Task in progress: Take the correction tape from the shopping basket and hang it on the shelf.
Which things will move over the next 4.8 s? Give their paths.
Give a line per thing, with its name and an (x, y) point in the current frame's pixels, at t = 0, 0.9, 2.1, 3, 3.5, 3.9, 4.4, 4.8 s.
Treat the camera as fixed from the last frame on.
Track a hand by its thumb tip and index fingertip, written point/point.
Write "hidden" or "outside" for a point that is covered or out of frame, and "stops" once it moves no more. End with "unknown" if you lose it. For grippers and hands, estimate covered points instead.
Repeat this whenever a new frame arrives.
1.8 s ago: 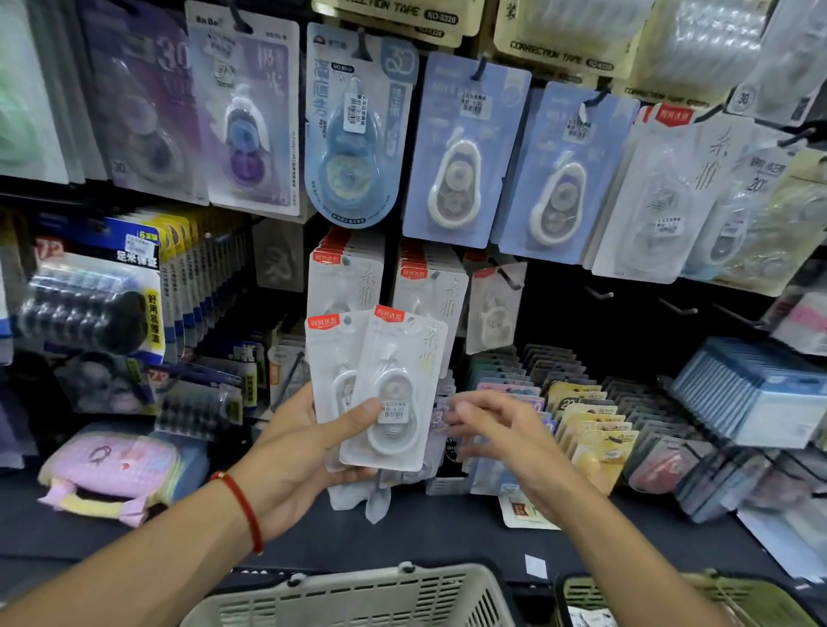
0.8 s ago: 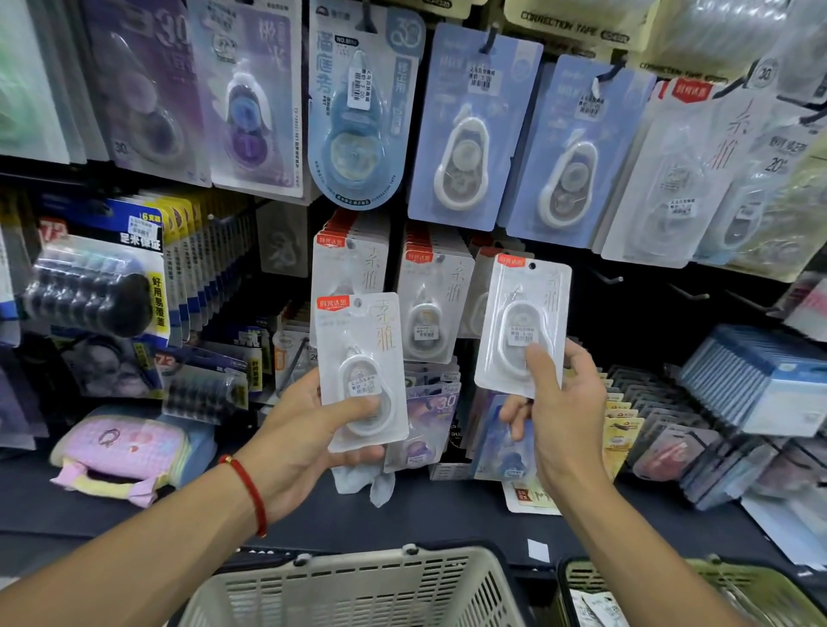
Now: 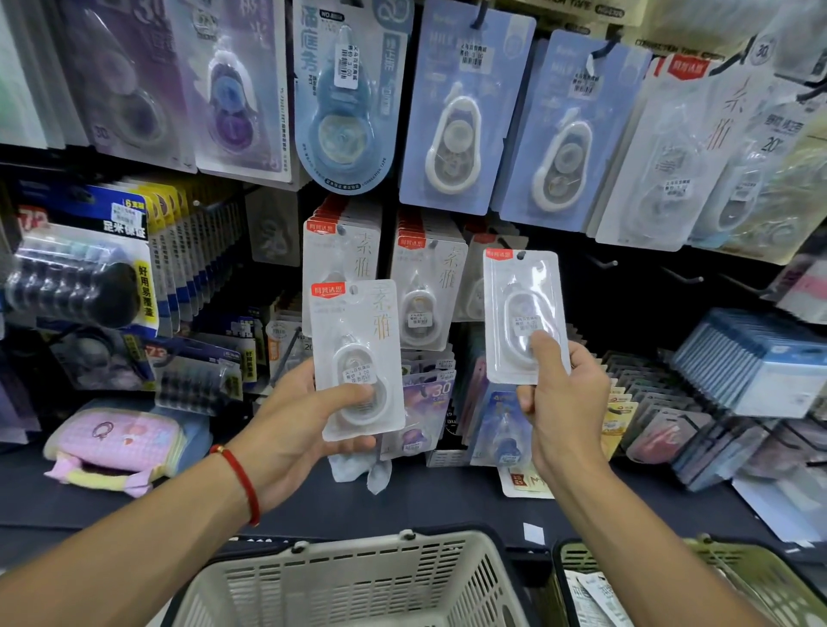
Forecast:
white correction tape pack with red label: (358, 358) (518, 318) (492, 272) stops
left hand: (375, 390)/(372, 363) (398, 425)/(416, 379) (324, 423)/(350, 377) outside outside outside outside outside
right hand: (536, 331)/(530, 349) (527, 344)/(518, 350) (479, 364)/(467, 343) outside outside outside outside outside

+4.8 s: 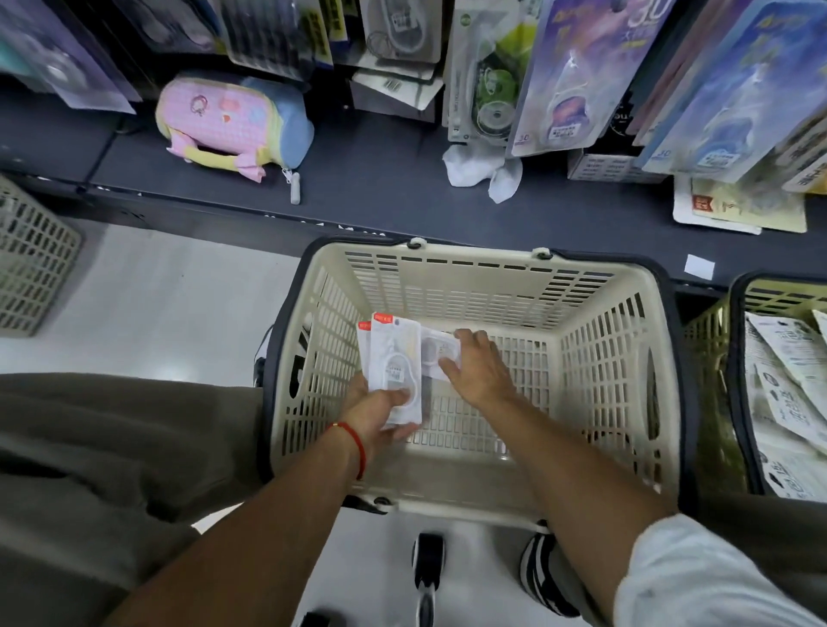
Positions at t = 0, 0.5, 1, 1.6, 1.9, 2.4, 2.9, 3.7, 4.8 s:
white correction tape pack with red label: (366, 354) (364, 334) (478, 294) hidden outside hidden outside outside outside
white correction tape pack with red label: (395, 370) (393, 351) (558, 324) hidden outside outside outside outside hidden
white correction tape pack with red label: (439, 353) (456, 377) (662, 397) hidden hidden hidden hidden hidden hidden
left hand: (412, 400)/(397, 372) (384, 377)/(379, 352) (497, 329)/(528, 324) outside outside outside outside outside outside
right hand: (441, 354)/(454, 337) (468, 401)/(461, 356) (598, 348)/(533, 292) outside outside outside outside outside outside

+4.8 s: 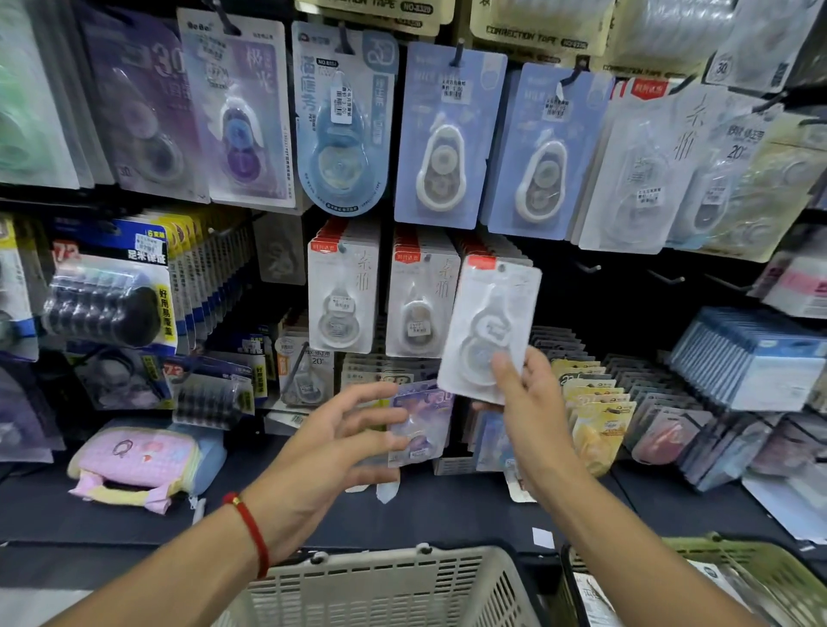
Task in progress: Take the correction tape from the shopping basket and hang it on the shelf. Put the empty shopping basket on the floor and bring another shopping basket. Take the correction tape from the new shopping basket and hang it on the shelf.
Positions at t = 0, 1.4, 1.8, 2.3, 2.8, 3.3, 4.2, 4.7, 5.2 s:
beige shopping basket: (388, 592) outside outside outside (246, 599) stops
green shopping basket: (698, 586) (698, 586) (698, 586) (698, 586) outside outside outside outside outside
cream 15M correction tape pack: hidden hidden outside outside outside outside (729, 593) outside (705, 602)
left hand: (401, 443)/(401, 392) (277, 602)/(295, 537) outside outside outside outside (463, 590)/(440, 581) (693, 610)/(636, 560) (581, 575)/(567, 545)
right hand: (495, 355)/(491, 344) (505, 563)/(502, 510) outside outside outside outside (663, 607)/(665, 580) (682, 561)/(666, 558) outside

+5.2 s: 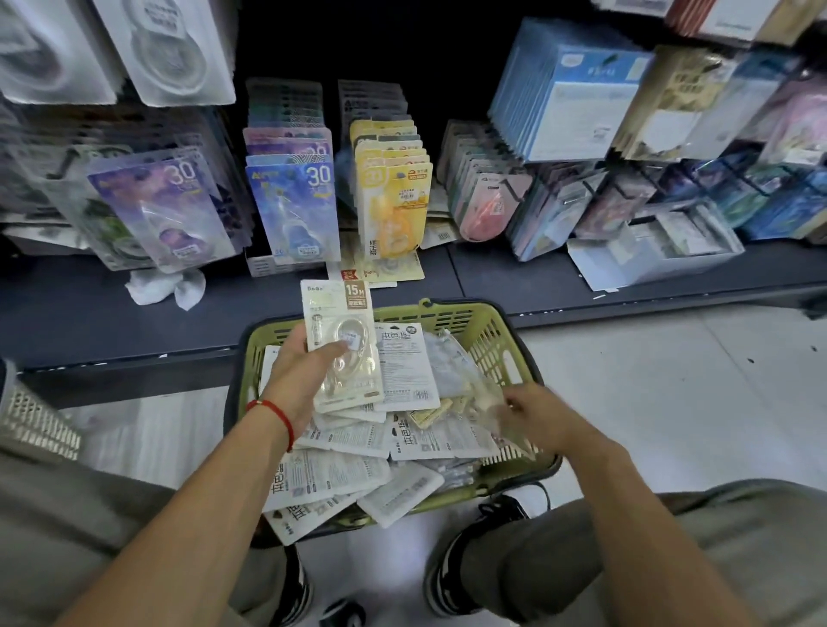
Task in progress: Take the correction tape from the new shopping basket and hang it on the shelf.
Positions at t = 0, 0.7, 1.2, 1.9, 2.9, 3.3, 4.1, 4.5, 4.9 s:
cream 15M correction tape pack: (342, 344) (222, 322) (272, 315) (141, 330) outside hidden hidden hidden hidden
cream 15M correction tape pack: (498, 411) (282, 344) (337, 341) (200, 334) (244, 166) outside outside (97, 2) (127, 32)
cream 15M correction tape pack: (406, 366) (395, 364) (368, 321) (262, 363) (282, 194) (108, 10) outside outside outside
cream 15M correction tape pack: (451, 370) (451, 370) (411, 371) (348, 373) (375, 192) outside outside outside outside
left hand: (345, 343)/(338, 320) (297, 351)/(268, 334) (347, 342)/(321, 325) (256, 358)/(223, 342) (271, 186)/(259, 165) (101, 29)/outside outside (166, 29)/(144, 18) (131, 6)/(126, 13)
right hand: (491, 409)/(489, 407) (378, 376)/(431, 364) (365, 339)/(373, 329) (312, 429)/(339, 360) (392, 211)/(390, 203) (324, 53)/(331, 22) (307, 21)/(342, 3) (218, 52)/(238, 53) (284, 37)/(303, 10)

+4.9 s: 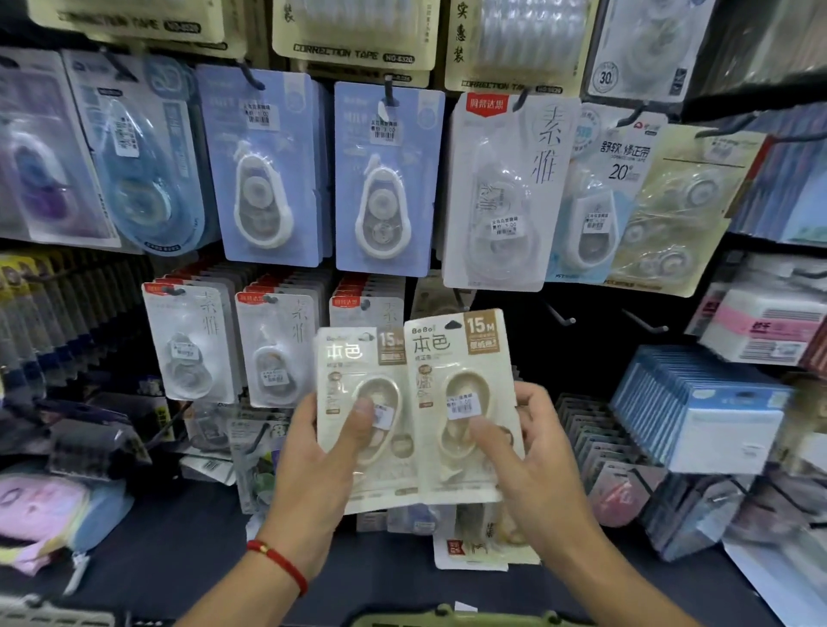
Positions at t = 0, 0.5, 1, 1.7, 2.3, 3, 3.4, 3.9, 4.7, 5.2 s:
cream 15M correction tape pack: (325, 388) (310, 384) (294, 381) (369, 423) (353, 405) (438, 403) (472, 391) (453, 374) (440, 310) (442, 350)
cream 15M correction tape pack: (366, 416) (333, 399) (366, 405) (470, 401) (457, 355) (450, 294) (450, 294) (450, 294) hidden hidden
cream 15M correction tape pack: (463, 406) (460, 386) (432, 319) (432, 319) hidden hidden hidden hidden hidden hidden
left hand: (371, 396)/(359, 383) (336, 384)/(322, 369) (378, 389)/(353, 377) (383, 400)/(367, 385) (365, 404)/(336, 385) (441, 422)/(413, 374) (458, 445)/(422, 375) (410, 438)/(407, 394) (367, 436)/(380, 368) (393, 561)/(420, 532)
right hand: (470, 416)/(484, 394) (481, 390)/(491, 378) (460, 357)/(465, 351) (491, 403)/(488, 395) (472, 361)/(485, 390) (448, 418)/(456, 402) (480, 394)/(484, 382) (470, 383)/(476, 375) (447, 376)/(441, 325) (472, 527)/(460, 524)

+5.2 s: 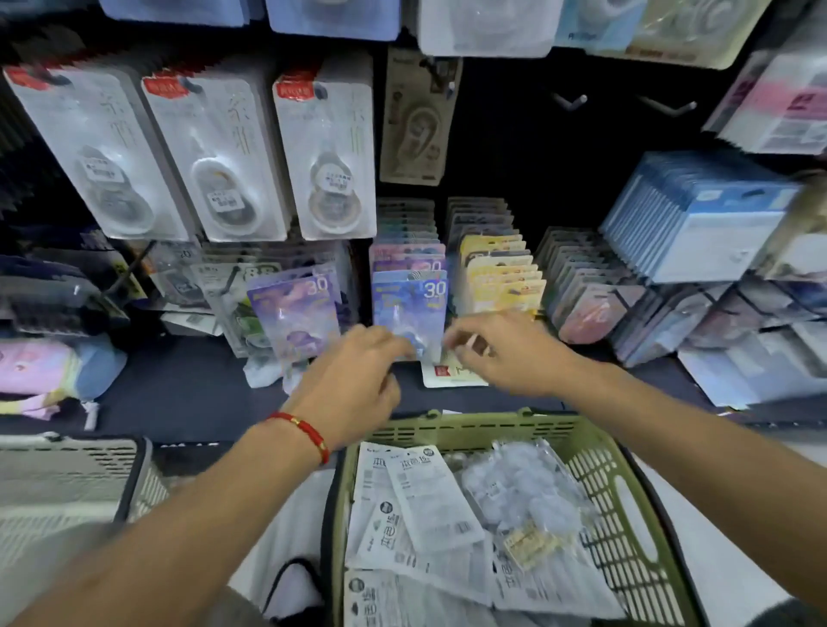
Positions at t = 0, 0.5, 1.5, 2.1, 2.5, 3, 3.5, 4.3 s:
cream 15M correction tape pack: (376, 491) (376, 491) (335, 433) (375, 457) (298, 436) (326, 394) (375, 444) (287, 410)
cream 15M correction tape pack: (433, 496) (426, 502) (439, 512) (421, 497) (354, 465) (318, 456) (395, 461) (303, 447)
cream 15M correction tape pack: (407, 602) (407, 602) (407, 602) (407, 602) (399, 596) (473, 481) (436, 474) (349, 429)
cream 15M correction tape pack: hidden outside outside outside outside outside outside (519, 538)
left hand: (384, 377)/(408, 353) (375, 540)/(399, 523) (325, 451)/(325, 436) (416, 478)/(407, 464) (357, 454)/(325, 436) (326, 439)/(305, 412) (435, 490)/(399, 448) (346, 439)/(318, 416)
right hand: (459, 345)/(447, 344) (447, 545)/(422, 492) (481, 502)/(463, 493) (445, 496)/(450, 504) (439, 610)/(414, 586) (507, 472)/(494, 488) (471, 466)/(456, 488) (515, 440)/(494, 454)

